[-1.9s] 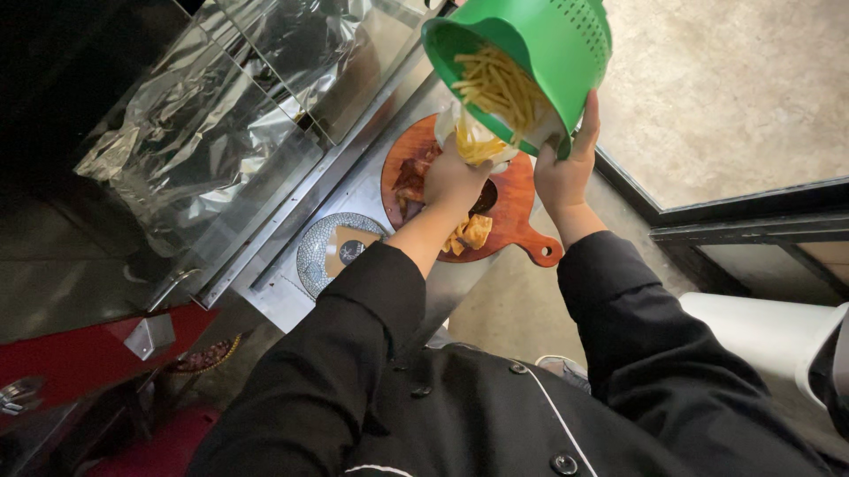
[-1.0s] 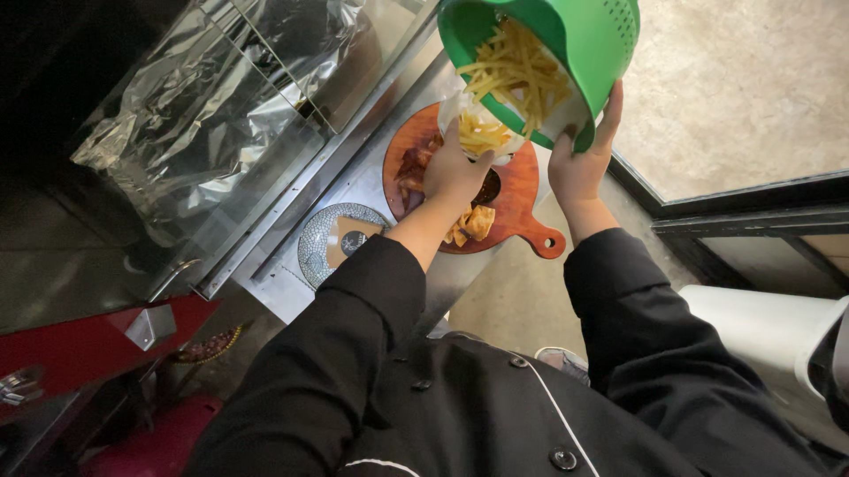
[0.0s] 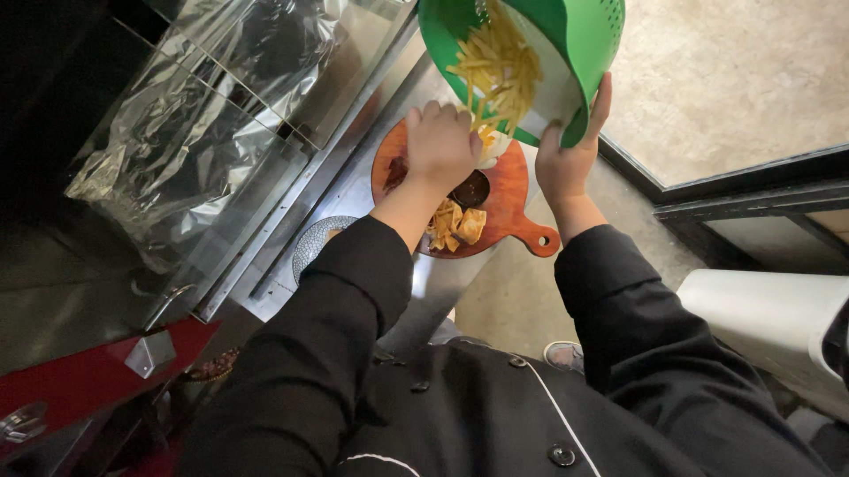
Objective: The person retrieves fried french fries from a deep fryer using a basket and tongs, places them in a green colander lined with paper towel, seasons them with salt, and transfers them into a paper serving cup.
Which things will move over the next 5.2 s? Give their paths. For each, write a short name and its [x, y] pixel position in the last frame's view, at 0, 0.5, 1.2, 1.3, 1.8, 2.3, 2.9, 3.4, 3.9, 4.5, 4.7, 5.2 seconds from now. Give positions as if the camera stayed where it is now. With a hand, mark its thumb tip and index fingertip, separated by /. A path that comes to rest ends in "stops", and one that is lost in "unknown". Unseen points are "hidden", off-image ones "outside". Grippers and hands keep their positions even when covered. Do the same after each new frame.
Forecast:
green colander lined with paper towel: [524, 61] [545, 62] [550, 62] [522, 67] [528, 67] [563, 60] [577, 59] [570, 61] [556, 68] [544, 72] [548, 70] [570, 71]
portion of french fries: [499, 77] [508, 70] [508, 66] [492, 79] [489, 92] [478, 130] [486, 137] stops
left hand: [473, 136]/[462, 126] [462, 124]/[461, 103] [475, 118]/[457, 91] [490, 125]/[465, 88] [482, 157]/[460, 136] [459, 131]/[454, 114] [432, 88]/[430, 87] [485, 117]/[490, 111] [525, 116]/[510, 89] [464, 85]/[466, 42] [466, 93]/[463, 86] [458, 132]/[448, 125]
right hand: [562, 125]/[610, 81] [575, 124]/[630, 80] [587, 115]/[644, 71] [565, 127]/[615, 84] [565, 125]/[615, 83] [592, 116]/[654, 66] [596, 126]/[661, 79] [590, 121]/[655, 74] [574, 133]/[636, 93] [572, 132]/[631, 90] [578, 133]/[637, 92] [595, 128]/[663, 79]

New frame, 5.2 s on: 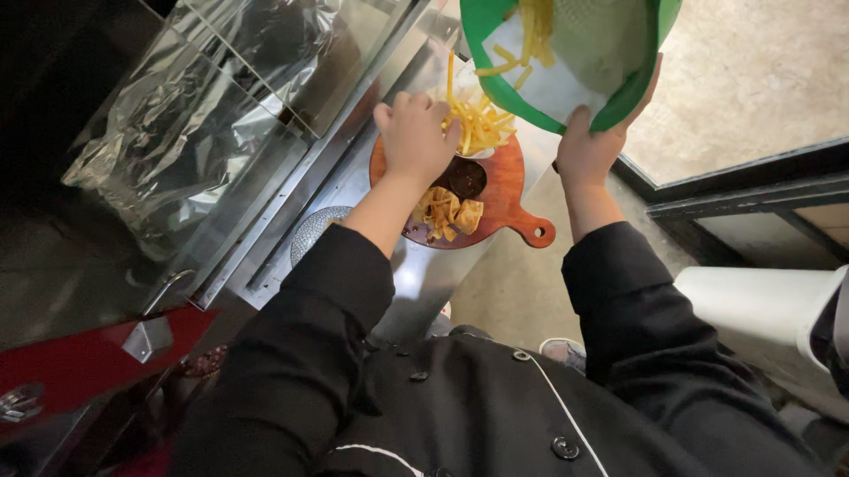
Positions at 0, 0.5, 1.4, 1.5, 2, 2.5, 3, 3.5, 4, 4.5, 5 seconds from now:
green colander lined with paper towel: [568, 56] [587, 54] [319, 387] [257, 431] outside outside outside stops
left hand: [456, 121]/[446, 115] [455, 123]/[443, 109] [298, 405]/[289, 365] [265, 446]/[242, 409] outside outside outside outside outside outside outside
right hand: [590, 117]/[656, 68] [595, 114]/[669, 72] [412, 384]/[405, 352] [369, 410]/[364, 378] [185, 441]/[183, 400] [79, 347]/[91, 313] [76, 341]/[79, 331] outside outside outside outside

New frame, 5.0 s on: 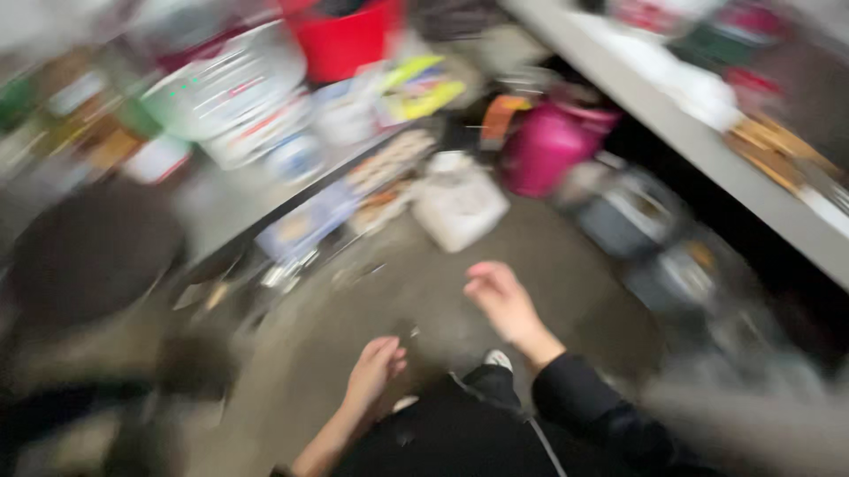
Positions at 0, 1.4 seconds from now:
left hand: [390, 341]/[395, 340] outside

